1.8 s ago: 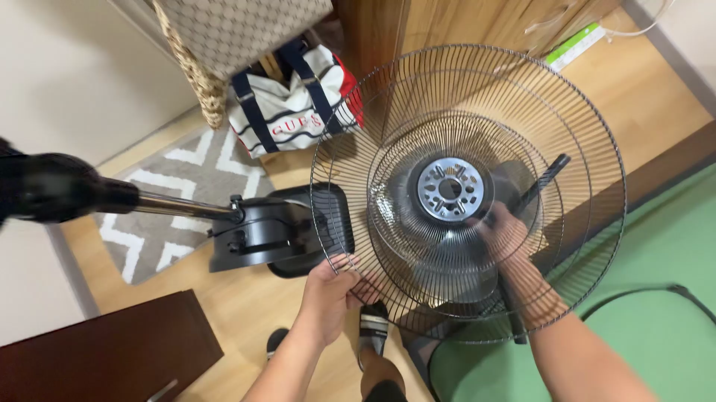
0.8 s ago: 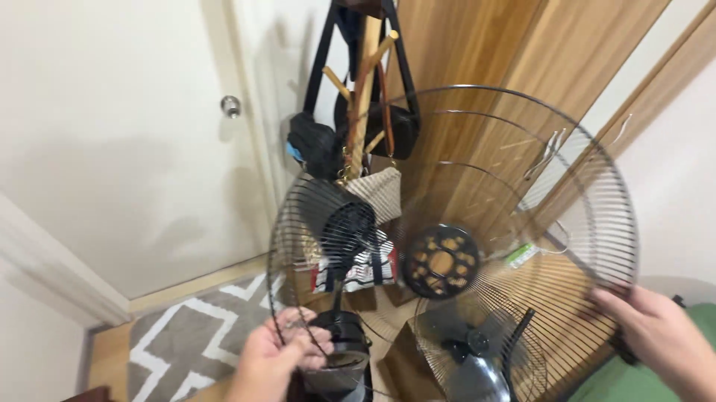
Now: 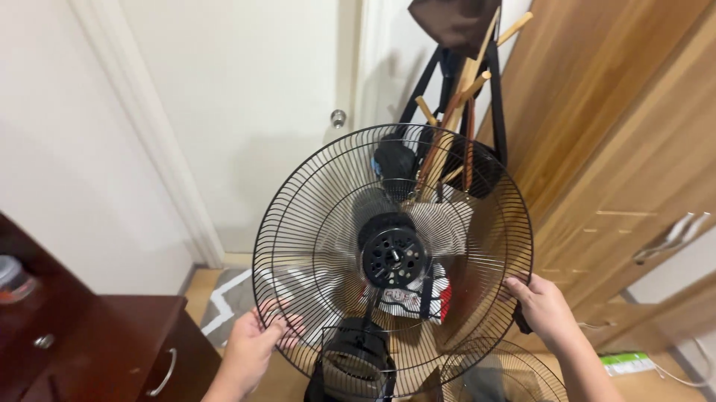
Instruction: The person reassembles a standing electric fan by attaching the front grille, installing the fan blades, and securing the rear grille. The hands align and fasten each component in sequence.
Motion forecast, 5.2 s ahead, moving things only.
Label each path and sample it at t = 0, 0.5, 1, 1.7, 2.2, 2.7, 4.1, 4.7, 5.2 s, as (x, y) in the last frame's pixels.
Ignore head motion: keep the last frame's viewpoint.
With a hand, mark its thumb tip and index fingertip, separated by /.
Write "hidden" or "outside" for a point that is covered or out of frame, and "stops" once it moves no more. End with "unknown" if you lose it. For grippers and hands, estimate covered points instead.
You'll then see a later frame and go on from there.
black wire rear fan grille: (394, 258) (390, 241) (388, 248) (390, 245) (388, 243) stops
black plastic lock nut: (521, 319) (503, 303) (502, 311) (505, 300) (499, 293) (493, 285) hidden hidden hidden
left hand: (282, 319)/(289, 316) (283, 295)/(290, 292) (283, 302)/(289, 299) (286, 307)/(292, 300) (287, 304)/(292, 302) (286, 289)/(279, 274) (327, 164)/(331, 166) (299, 194)/(300, 189) (281, 222)/(277, 208)
right hand: (511, 275)/(502, 280) (500, 264)/(493, 270) (499, 272)/(495, 275) (501, 263)/(495, 266) (496, 258)/(491, 263) (496, 250)/(495, 255) (500, 197)/(507, 203) (486, 169)/(496, 173) (466, 152)/(479, 158)

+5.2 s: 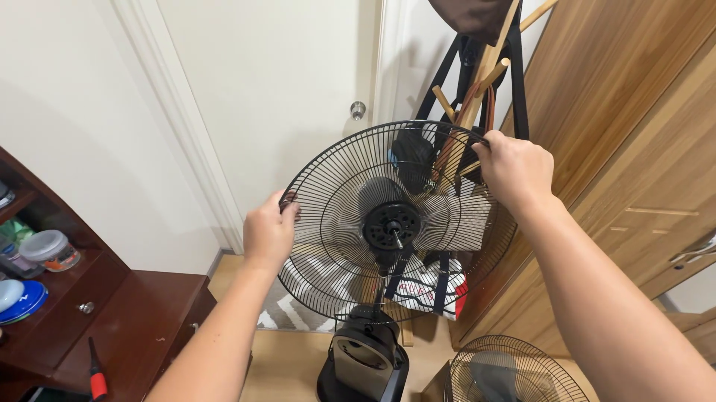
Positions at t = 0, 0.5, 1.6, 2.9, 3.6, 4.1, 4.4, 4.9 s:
left hand: (295, 204)/(291, 192) (293, 211)/(288, 201) (379, 135)/(384, 137) (373, 140)/(380, 135) (359, 148)/(370, 138) (358, 147)/(372, 137) (359, 147)/(374, 137) (302, 200)/(307, 189)
right hand: (475, 144)/(489, 150) (468, 139)/(486, 149) (502, 224)/(503, 228) (497, 228)/(500, 236) (496, 229)/(502, 242) (496, 230)/(503, 243) (499, 230)/(503, 241) (497, 177)/(509, 191)

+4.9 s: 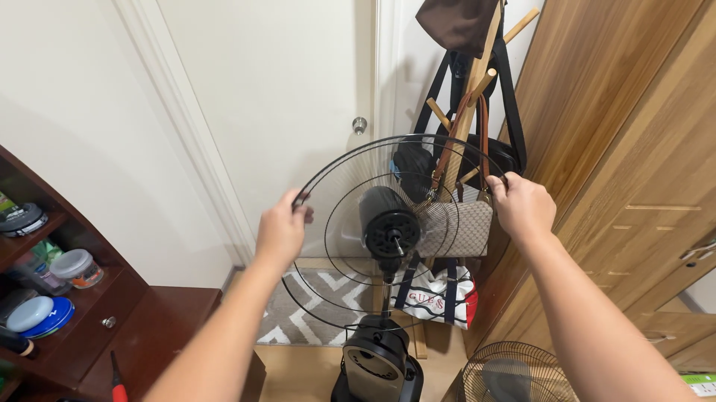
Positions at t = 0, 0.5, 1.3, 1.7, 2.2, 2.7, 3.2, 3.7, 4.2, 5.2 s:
black wire rear fan grille: (394, 233) (394, 231) (389, 232) (388, 228) (388, 228) (386, 226) (379, 225) (388, 227) (381, 230) (381, 232)
black plastic lock nut: hidden hidden hidden hidden hidden (416, 258) (430, 263) (427, 263) (401, 251) (391, 243)
left hand: (301, 206)/(306, 196) (303, 271)/(299, 266) (362, 334)/(342, 334) (358, 170)/(348, 140) (339, 161)/(350, 157) (343, 154)/(353, 151) (339, 158)/(353, 150) (340, 160)/(352, 153) (335, 160)/(347, 154) (337, 161)/(346, 159)
right hand: (489, 179)/(502, 192) (480, 162)/(493, 171) (445, 147)/(462, 156) (461, 151)/(476, 160) (468, 156)/(482, 153) (400, 235)/(403, 251) (435, 257)/(430, 249) (427, 264)/(431, 249) (407, 253)/(409, 239) (380, 252)/(400, 229)

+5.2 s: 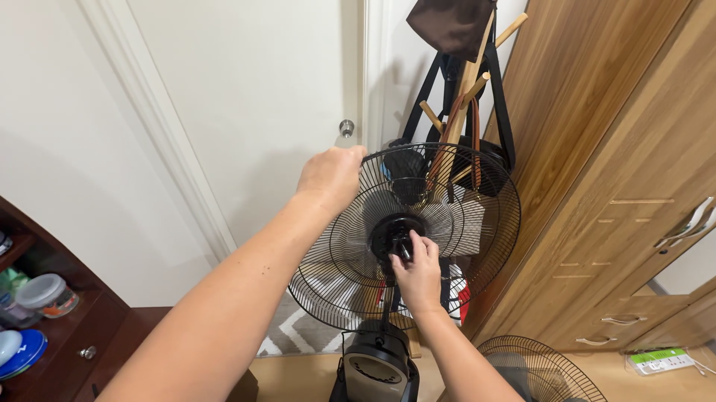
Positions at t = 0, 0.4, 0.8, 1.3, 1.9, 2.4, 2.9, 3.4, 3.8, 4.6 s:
right hand: (393, 257)/(411, 232) (390, 252)/(411, 232) (389, 251)/(414, 236) (388, 248)/(416, 239) (388, 246)/(417, 232) (385, 252)/(414, 251) (401, 270)/(422, 236) (392, 251)/(416, 246) (393, 259)/(421, 240) (411, 272)/(419, 245)

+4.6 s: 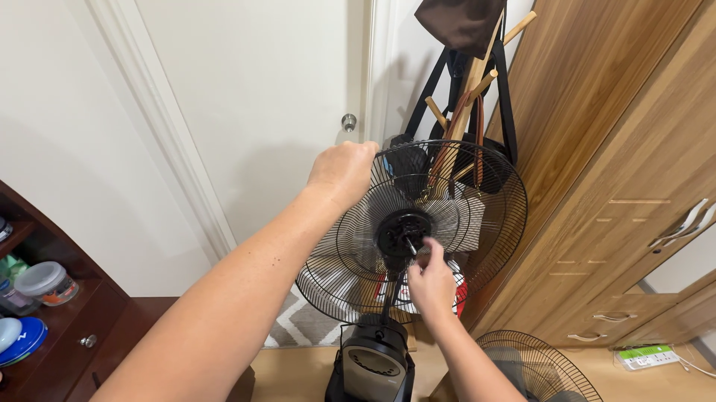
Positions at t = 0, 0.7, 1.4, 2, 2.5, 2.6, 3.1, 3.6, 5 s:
left hand: (357, 162)/(371, 157) (361, 163)/(372, 157) (353, 163)/(360, 162) (348, 157)/(354, 157) (351, 156)/(355, 156) (350, 157)/(355, 155) (345, 156)/(357, 150) (347, 158)/(355, 154) (347, 158)/(353, 156)
right hand: (416, 268)/(423, 241) (396, 253)/(406, 229) (396, 233)/(421, 229) (398, 228)/(410, 237) (384, 236)/(413, 229) (389, 232)/(416, 230) (412, 220)/(414, 238) (382, 240)/(401, 226) (410, 219)/(418, 229)

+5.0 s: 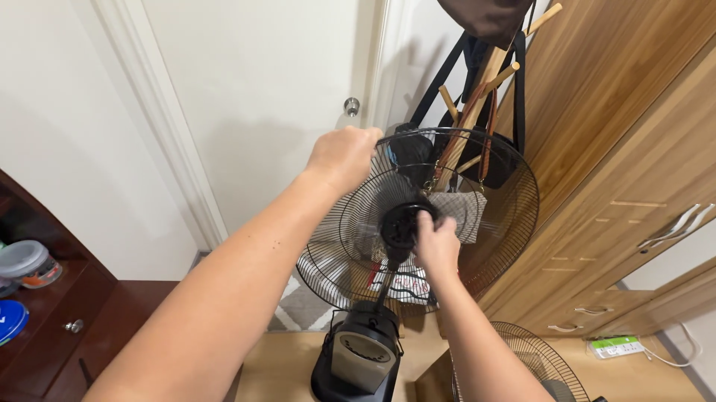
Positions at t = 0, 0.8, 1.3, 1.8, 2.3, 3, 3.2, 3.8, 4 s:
right hand: (422, 214)/(427, 224) (431, 231)/(412, 239) (421, 231)/(388, 239) (423, 222)/(396, 227) (401, 234)/(421, 220) (425, 223)/(396, 232) (405, 216)/(413, 218) (436, 231)/(411, 242) (405, 216)/(401, 222)

